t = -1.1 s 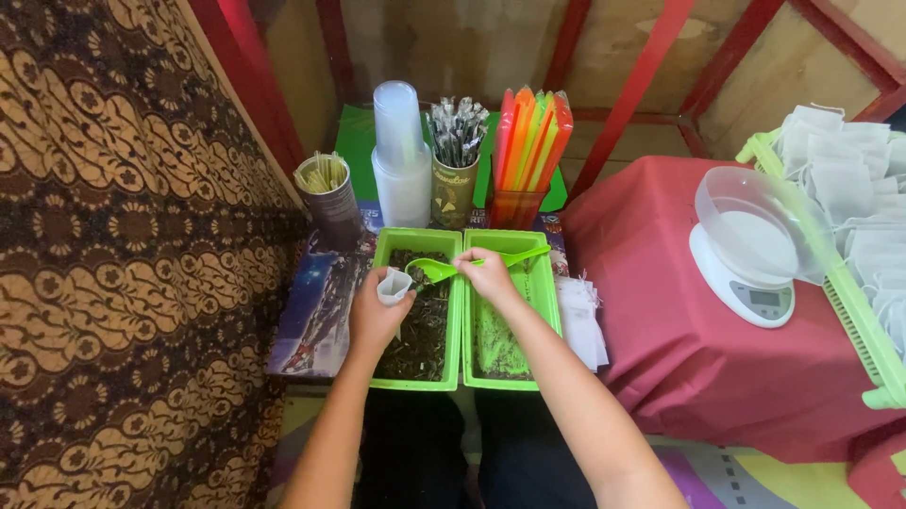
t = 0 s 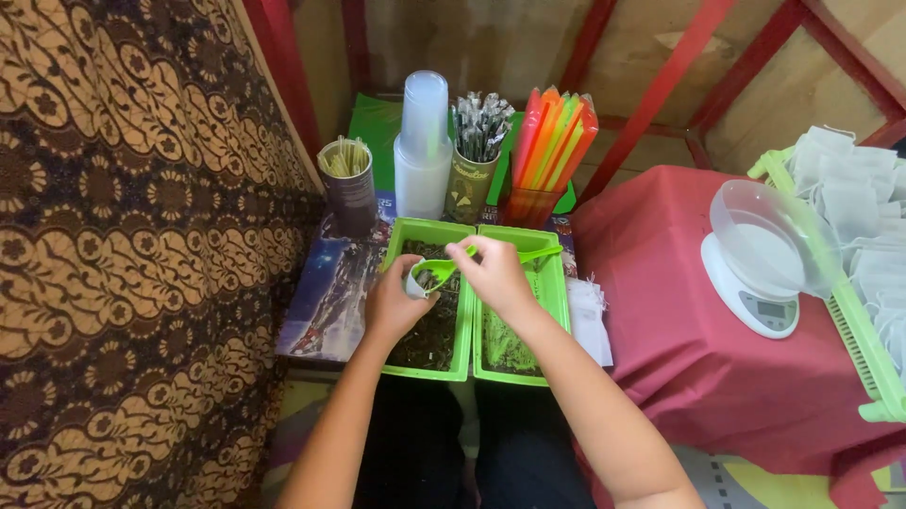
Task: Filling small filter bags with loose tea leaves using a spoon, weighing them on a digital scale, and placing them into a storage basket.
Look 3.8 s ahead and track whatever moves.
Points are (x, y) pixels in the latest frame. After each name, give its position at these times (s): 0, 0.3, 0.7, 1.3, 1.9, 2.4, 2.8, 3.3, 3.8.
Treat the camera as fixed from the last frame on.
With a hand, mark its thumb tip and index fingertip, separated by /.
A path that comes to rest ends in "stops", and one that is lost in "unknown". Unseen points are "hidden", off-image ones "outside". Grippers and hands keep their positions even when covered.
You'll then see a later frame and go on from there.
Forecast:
small white filter bag: (418, 281) (407, 280) (396, 271) (393, 273) (383, 273) stops
green plastic spoon: (444, 267) (421, 270) (440, 292) (444, 258) (405, 340) (399, 350) (400, 347) (411, 343) (443, 325)
left hand: (439, 296)/(421, 262) (429, 290)/(404, 254) (420, 283)/(386, 249) (418, 286)/(386, 252) (409, 280)/(378, 251) (405, 281)/(381, 252) (411, 282)/(380, 252) stops
right hand: (451, 251)/(450, 258) (436, 288)/(424, 281) (450, 293)/(448, 288) (455, 269)/(449, 260) (415, 360)/(409, 347) (411, 375)/(405, 363) (411, 358)/(406, 356) (430, 339)/(423, 335) (475, 322)/(465, 317)

